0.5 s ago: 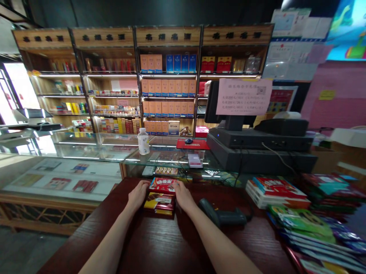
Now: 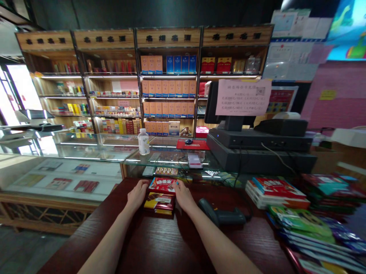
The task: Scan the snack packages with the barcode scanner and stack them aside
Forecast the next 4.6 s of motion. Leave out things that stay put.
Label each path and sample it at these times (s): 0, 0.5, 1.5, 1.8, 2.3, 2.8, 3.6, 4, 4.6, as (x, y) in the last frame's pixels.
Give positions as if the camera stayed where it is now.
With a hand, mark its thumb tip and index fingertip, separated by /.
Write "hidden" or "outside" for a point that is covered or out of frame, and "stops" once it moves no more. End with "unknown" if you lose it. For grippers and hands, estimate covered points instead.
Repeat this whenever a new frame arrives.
red snack package: (279, 187) (279, 187) (279, 187) (279, 187) (277, 185) (274, 187) (233, 182) (215, 179) (205, 180)
left hand: (145, 184)/(149, 184) (160, 179)/(162, 178) (243, 187)/(242, 182) (260, 192)/(257, 184) (270, 196)/(264, 181) (266, 196)/(260, 182) (223, 193)/(222, 180) (200, 193)/(200, 180) (189, 189)/(190, 180)
right hand: (174, 183)/(175, 181) (187, 176)/(184, 174) (271, 182)/(266, 177) (291, 187)/(286, 180) (295, 192)/(293, 184) (293, 193)/(291, 186) (254, 188)/(250, 180) (233, 187)/(229, 179) (224, 191)/(220, 179)

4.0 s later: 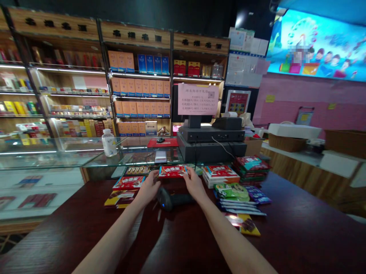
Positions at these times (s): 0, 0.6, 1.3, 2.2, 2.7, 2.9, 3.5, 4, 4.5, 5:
red snack package: (173, 170) (165, 172) (163, 176) (162, 178) (156, 177) (153, 177) stops
black barcode scanner: (172, 199) (172, 199) (172, 199) (172, 199) (172, 199) (172, 199) (168, 196) (167, 187) (167, 187) (169, 192)
left hand: (159, 183)/(160, 173) (149, 181)/(151, 174) (148, 181)/(149, 177) (151, 185)/(151, 170) (145, 185)/(146, 168) (142, 185)/(143, 169) stops
right hand: (185, 174)/(184, 168) (179, 179)/(177, 169) (179, 177)/(177, 174) (179, 175)/(177, 170) (174, 189)/(176, 171) (179, 209)/(175, 182) (182, 203)/(168, 187) (179, 194)/(169, 175) (179, 194)/(169, 174) (181, 200)/(170, 179)

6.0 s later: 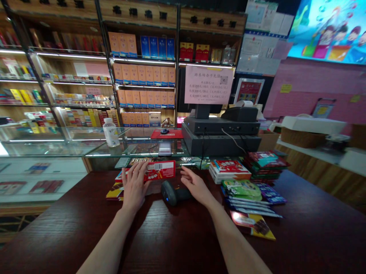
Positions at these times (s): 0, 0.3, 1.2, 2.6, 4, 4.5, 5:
red snack package: (160, 170) (165, 173) (165, 171) (167, 168) (129, 171) stops
left hand: (148, 178)/(148, 161) (152, 179)/(153, 163) (154, 177)/(148, 160) (152, 175)/(150, 172) (107, 172)/(115, 173) (109, 174)/(116, 174) (110, 175)/(116, 175)
right hand: (182, 179)/(181, 166) (182, 177)/(180, 166) (182, 176)/(180, 166) (181, 178)/(184, 169) (145, 167)/(144, 168) (144, 169)/(143, 170) (144, 170)/(144, 171)

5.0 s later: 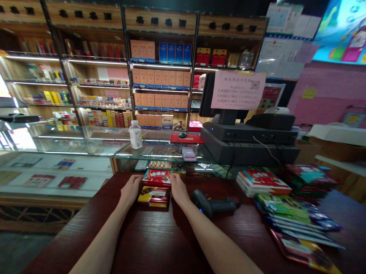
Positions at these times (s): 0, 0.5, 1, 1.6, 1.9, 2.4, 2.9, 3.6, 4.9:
red snack package: (264, 180) (264, 180) (264, 180) (264, 180) (264, 180) (264, 180) (264, 180) (262, 178) (232, 174)
left hand: (138, 177)/(143, 178) (139, 178)/(142, 178) (138, 177)/(141, 177) (152, 174)/(154, 173) (171, 174)/(172, 171) (209, 174)/(210, 170) (245, 182)/(243, 176) (259, 187)/(252, 176) (224, 179)/(223, 173)
right hand: (172, 176)/(170, 175) (173, 176)/(171, 175) (173, 172)/(171, 170) (198, 169)/(193, 168) (214, 174)/(208, 172) (248, 177)/(240, 173) (280, 180)/(273, 175) (278, 180)/(274, 176) (250, 178)/(242, 175)

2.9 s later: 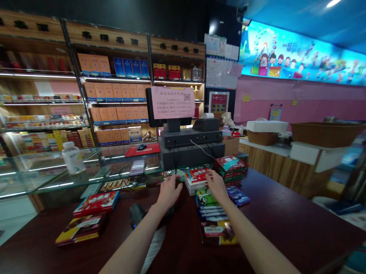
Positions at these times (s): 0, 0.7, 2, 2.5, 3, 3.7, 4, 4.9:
red snack package: (198, 176) (198, 176) (166, 179) (143, 183) (137, 186) (138, 188) (138, 189) (135, 191)
left hand: (180, 184)/(180, 179) (192, 186)/(190, 176) (151, 188)/(154, 182) (121, 194)/(125, 191) (115, 200)/(118, 197) (117, 203)/(118, 199) (121, 205)/(119, 193) (119, 208)/(115, 186)
right hand: (208, 175)/(206, 171) (208, 175)/(208, 172) (181, 180)/(178, 178) (159, 185)/(158, 181) (152, 189)/(152, 185) (152, 193)/(156, 183) (153, 193)/(156, 182) (153, 198)/(151, 184)

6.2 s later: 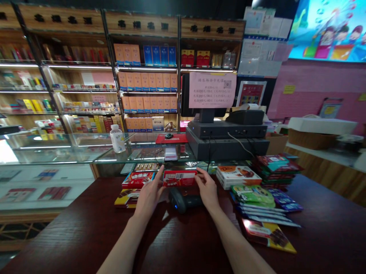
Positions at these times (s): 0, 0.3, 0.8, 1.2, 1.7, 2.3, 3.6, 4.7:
red snack package: (180, 177) (178, 178) (176, 178) (174, 179) (169, 176) (166, 175) (165, 176) (170, 177)
black barcode scanner: (183, 202) (183, 202) (183, 202) (183, 202) (183, 202) (183, 200) (186, 194) (185, 206)
left hand: (163, 187)/(163, 169) (163, 188)/(163, 168) (161, 187)/(161, 169) (160, 187)/(162, 168) (156, 186)/(156, 169) (153, 185)/(154, 167) (153, 185)/(154, 168) (156, 186)/(158, 169)
right hand: (197, 176)/(196, 170) (196, 177)/(194, 171) (194, 176)/(192, 168) (192, 178)/(190, 168) (195, 196)/(191, 179) (192, 208)/(184, 190) (192, 203)/(188, 180) (195, 188)/(191, 177)

